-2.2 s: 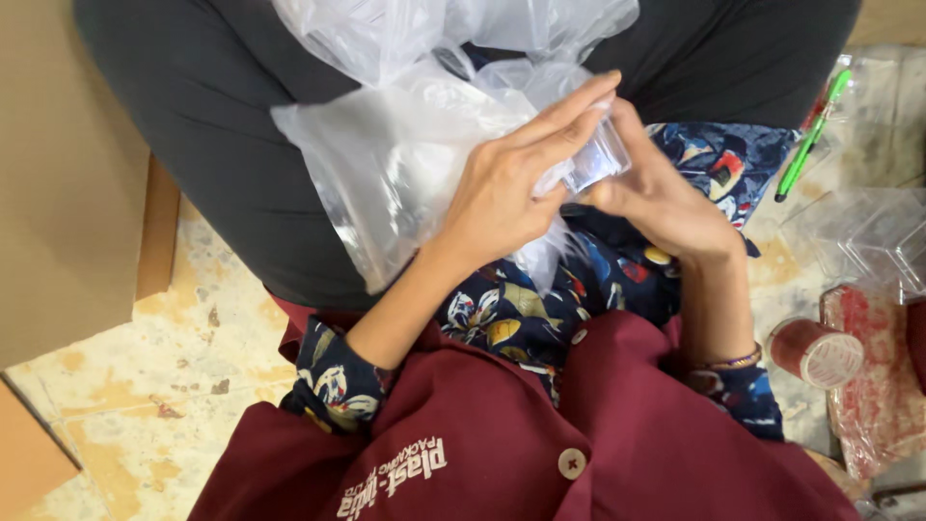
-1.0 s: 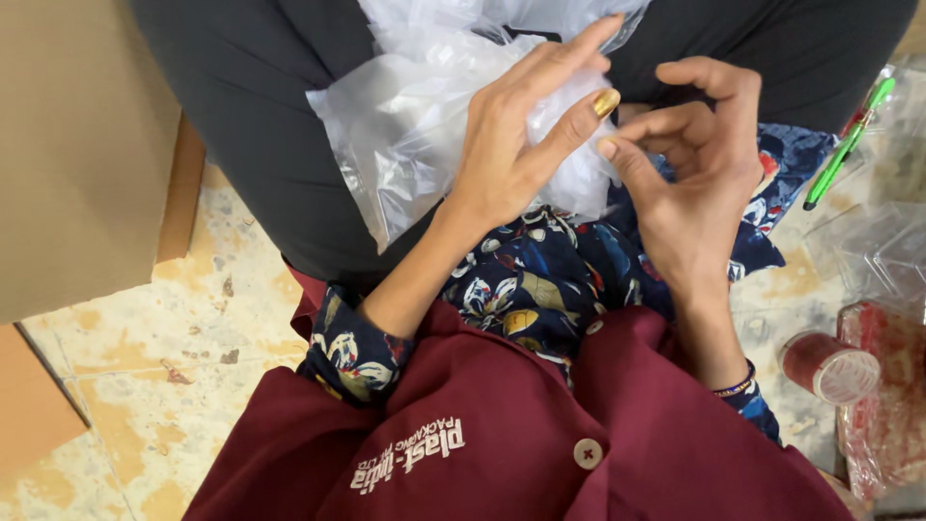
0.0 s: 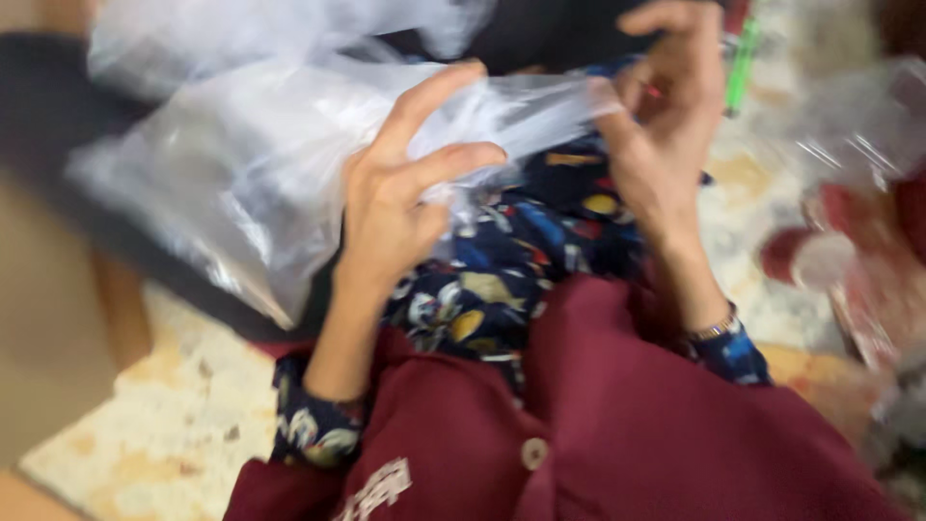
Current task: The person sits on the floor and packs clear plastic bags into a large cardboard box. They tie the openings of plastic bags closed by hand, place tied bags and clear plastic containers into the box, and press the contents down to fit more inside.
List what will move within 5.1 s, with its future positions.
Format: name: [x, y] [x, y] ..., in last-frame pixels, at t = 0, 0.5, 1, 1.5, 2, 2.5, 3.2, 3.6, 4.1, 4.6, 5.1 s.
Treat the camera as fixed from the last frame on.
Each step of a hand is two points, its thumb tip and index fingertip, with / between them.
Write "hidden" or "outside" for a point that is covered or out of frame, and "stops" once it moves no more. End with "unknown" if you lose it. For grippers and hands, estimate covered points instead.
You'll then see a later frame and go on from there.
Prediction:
bundle of clear plastic bags: [268, 174] [297, 165] [343, 165] [330, 156] [305, 180] [309, 188] [304, 193] [396, 167] [133, 317] [74, 360] [244, 220]
clear plastic container: [854, 133] [854, 133] [726, 124] [560, 101] [555, 92] [505, 113] [470, 115] [448, 110] [335, 135] [350, 138] [457, 21]
clear plastic bag: [528, 113] [508, 80] [539, 71] [468, 71] [477, 63] [458, 62] [432, 70] [432, 96] [316, 125] [344, 131] [437, 49]
left hand: [437, 183]/[485, 156] [460, 165]/[499, 85] [483, 170]/[520, 87] [473, 176]/[503, 128] [445, 155]/[466, 76] [459, 155]/[473, 57] [452, 156]/[471, 98] [515, 182]/[545, 147] [247, 245]/[259, 217] [147, 266]/[156, 240] [418, 172]/[401, 165]
right hand: [594, 82]/[632, 36] [852, 123]/outside [807, 158]/[765, 47] [639, 102]/outside [634, 79]/outside [538, 94]/[518, 31] [495, 137]/[473, 79] [468, 151]/[434, 65] [398, 207]/[319, 105] [349, 185]/[275, 103] [480, 11]/outside

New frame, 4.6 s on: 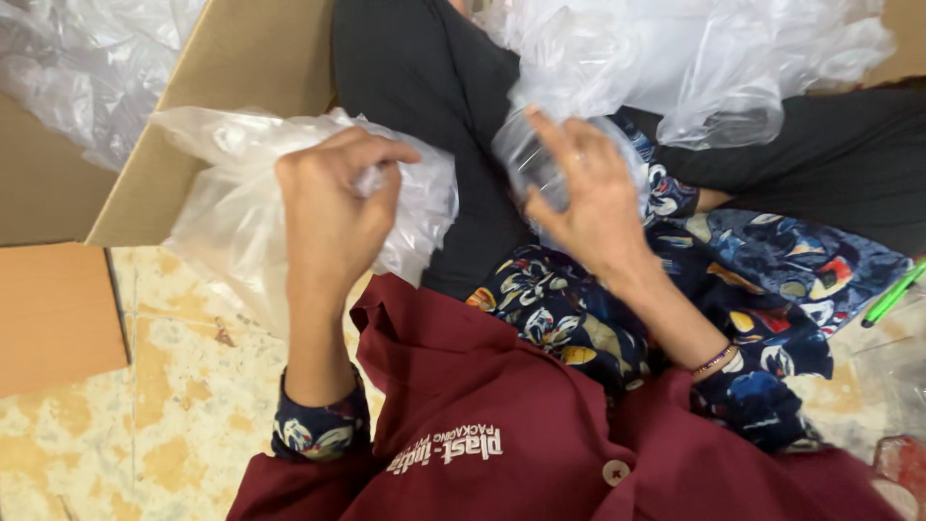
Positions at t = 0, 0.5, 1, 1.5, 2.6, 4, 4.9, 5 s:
bundle of clear plastic bags: [297, 203] [453, 177] [497, 153] [522, 153] [506, 199] [571, 205] [571, 202] [567, 197]
clear plastic container: [564, 166] [708, 133] [690, 133] [682, 121] [636, 185] hidden hidden hidden
clear plastic bag: [564, 159] [674, 143] [690, 133] [682, 121] [637, 181] hidden hidden hidden
left hand: [386, 169]/[406, 155] [609, 222]/[594, 209] [646, 206]/[642, 192] [664, 219]/[666, 201] [540, 180]/[554, 191] [662, 144]/[676, 154] [696, 227]/[693, 206] [699, 241]/[693, 219]
right hand: [530, 199]/[538, 112] [734, 137]/[776, 132] [726, 165]/[715, 159] [735, 159]/[701, 145] [693, 198]/[687, 183] unknown

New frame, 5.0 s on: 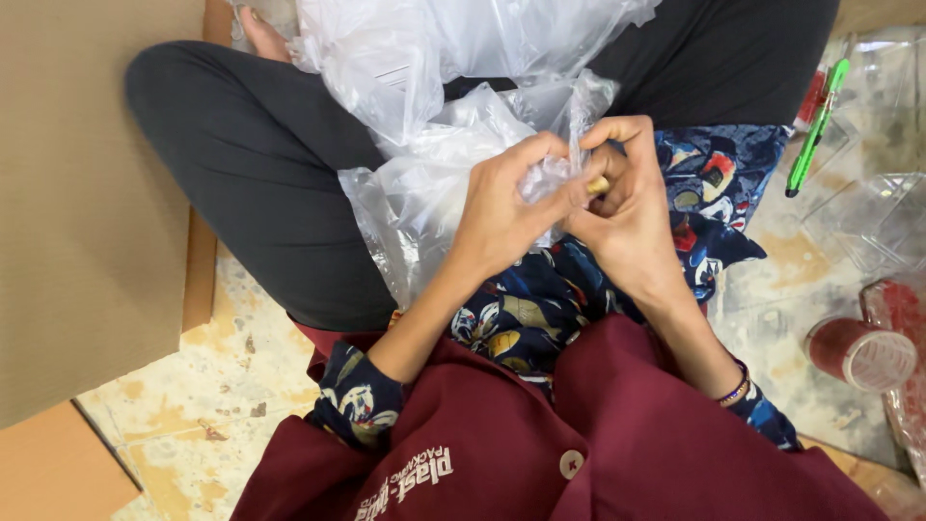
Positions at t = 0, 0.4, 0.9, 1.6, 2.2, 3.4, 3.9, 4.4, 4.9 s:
bundle of clear plastic bags: [434, 188] [432, 188] [444, 184] [452, 187] [390, 146] [419, 137] [413, 125] [404, 146] [403, 173]
clear plastic container: [875, 220] [875, 220] [875, 220] [875, 220] [875, 220] [847, 170] [553, 195] [553, 181] [544, 167]
clear plastic bag: [564, 113] [560, 136] [583, 148] [585, 153] [575, 165] [578, 155] [541, 123] [535, 140] [546, 133]
left hand: [574, 181]/[562, 161] [574, 166]/[551, 169] [567, 178]/[574, 165] [588, 191]/[578, 167] [516, 177]/[510, 174] [527, 193]/[565, 140] [513, 194]/[538, 136] [504, 197]/[547, 121] [530, 208]/[590, 138]
right hand: [555, 206]/[594, 144] [592, 185]/[644, 136] [670, 278]/[786, 210] [591, 189]/[648, 122] [656, 187]/[688, 135] [911, 230]/outside [634, 225]/[666, 106] [591, 198]/[609, 123] [561, 174]/[584, 164]

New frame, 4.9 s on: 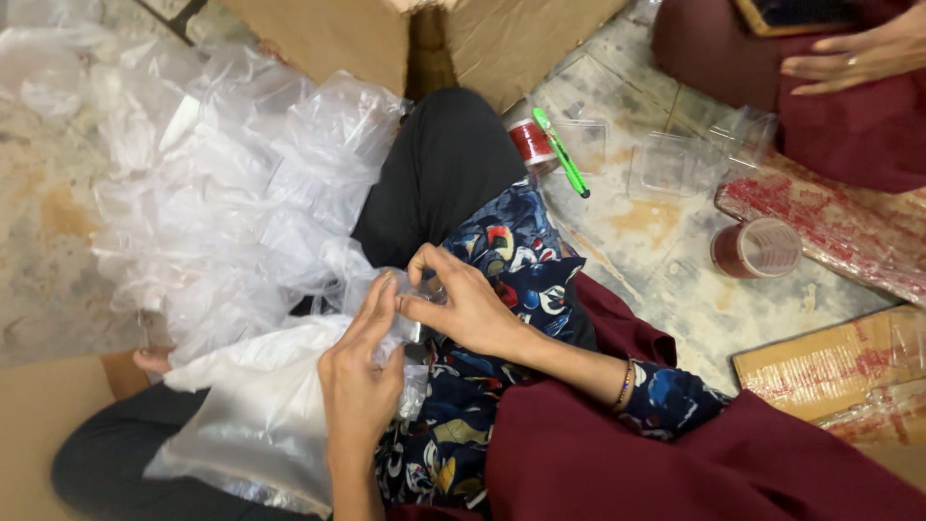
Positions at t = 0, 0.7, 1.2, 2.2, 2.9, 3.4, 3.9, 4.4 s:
bundle of clear plastic bags: [268, 405] [338, 364] [279, 404] [254, 400] [267, 429] [244, 433] [277, 412] [215, 399]
clear plastic container: [394, 307] [384, 267] [298, 218] hidden hidden hidden hidden hidden
clear plastic bag: [369, 289] [356, 261] [311, 216] hidden hidden hidden hidden hidden
clear plastic bag: hidden hidden hidden [363, 248] [333, 286] [354, 311] [375, 299] [388, 283]
left hand: [399, 346]/[394, 274] [455, 328]/[461, 275] [303, 327]/[289, 276] [312, 310]/[290, 296] [374, 322]/[355, 311] [352, 336]/[337, 335] [372, 325]/[365, 330] [348, 347]/[365, 303]
right hand: [404, 305]/[421, 283] [402, 235]/[398, 233] [291, 137]/[287, 128] [390, 284]/[398, 227] [383, 311]/[384, 247] [379, 314]/[376, 253] [405, 285]/[401, 221] [454, 259]/[441, 226]

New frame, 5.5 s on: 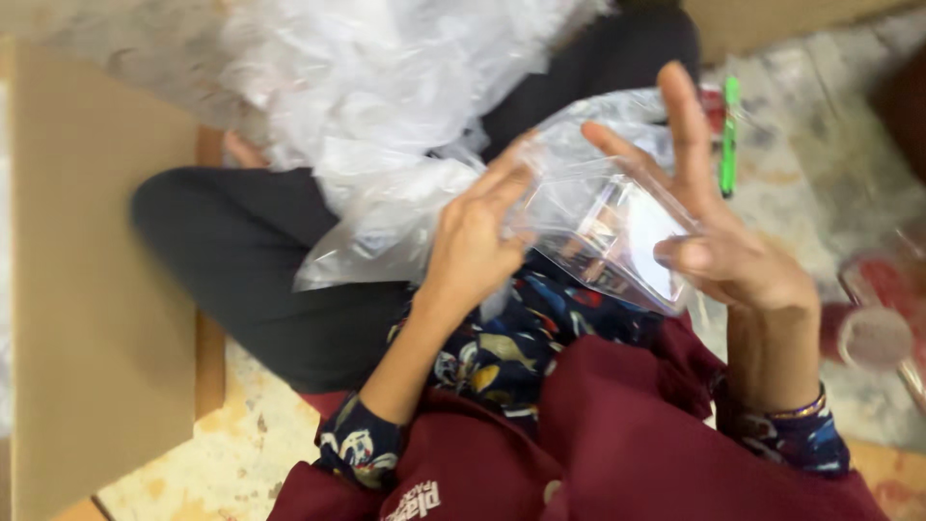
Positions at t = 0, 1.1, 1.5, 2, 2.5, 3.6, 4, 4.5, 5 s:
bundle of clear plastic bags: [398, 224] [345, 242] [365, 253] [326, 263] [369, 233] [361, 224] [344, 246] [336, 245] [350, 232]
clear plastic container: [619, 234] [502, 214] [508, 205] [512, 185] [486, 180] [505, 56] hidden hidden hidden
clear plastic bag: [579, 152] [504, 139] [489, 173] [486, 160] [478, 177] [505, 61] hidden hidden hidden
left hand: [523, 220]/[530, 169] [462, 233]/[483, 181] [486, 247]/[513, 193] [469, 220]/[452, 201] [493, 257]/[489, 239] [456, 159]/[481, 176] [425, 162]/[452, 158] [403, 205]/[412, 179] [465, 235]/[480, 218]
right hand: [672, 257]/[679, 73] [515, 234]/[508, 154] [512, 209]/[512, 150] [547, 153]/[535, 156] [533, 183]/[513, 161] [510, 19]/outside [485, 187]/[487, 127] [524, 175]/[552, 136] [505, 208]/[533, 146]

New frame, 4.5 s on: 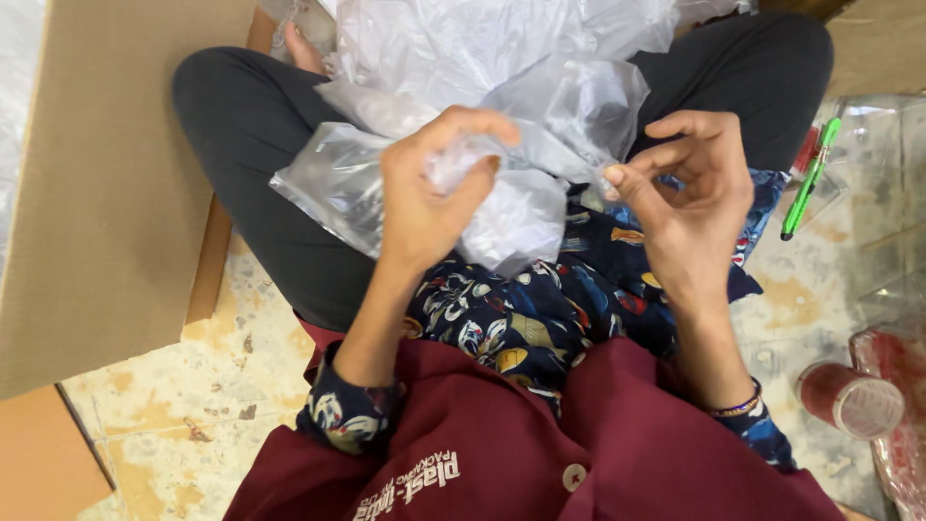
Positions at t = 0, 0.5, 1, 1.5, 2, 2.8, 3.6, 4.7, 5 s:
bundle of clear plastic bags: [405, 188] [418, 178] [384, 199] [376, 194] [359, 188] [373, 206] [368, 200] [412, 204] [409, 200]
clear plastic bag: [572, 116] [557, 140] [565, 182] [567, 187] [557, 167] [554, 173] [561, 162] [548, 162] [535, 140]
left hand: [487, 165]/[507, 140] [538, 214]/[560, 200] [543, 226]/[563, 159] [507, 155]/[512, 159] [502, 153]/[504, 157] [504, 146]/[504, 159] [508, 148]/[499, 154] [576, 218]/[558, 203] [547, 196]/[543, 196]
right hand: [611, 167]/[657, 134] [581, 196]/[633, 139] [576, 211]/[634, 145] [610, 204]/[674, 112] [587, 190]/[650, 128] [572, 213]/[635, 134] [556, 193]/[610, 128] [547, 208]/[611, 149] [545, 219]/[611, 146]

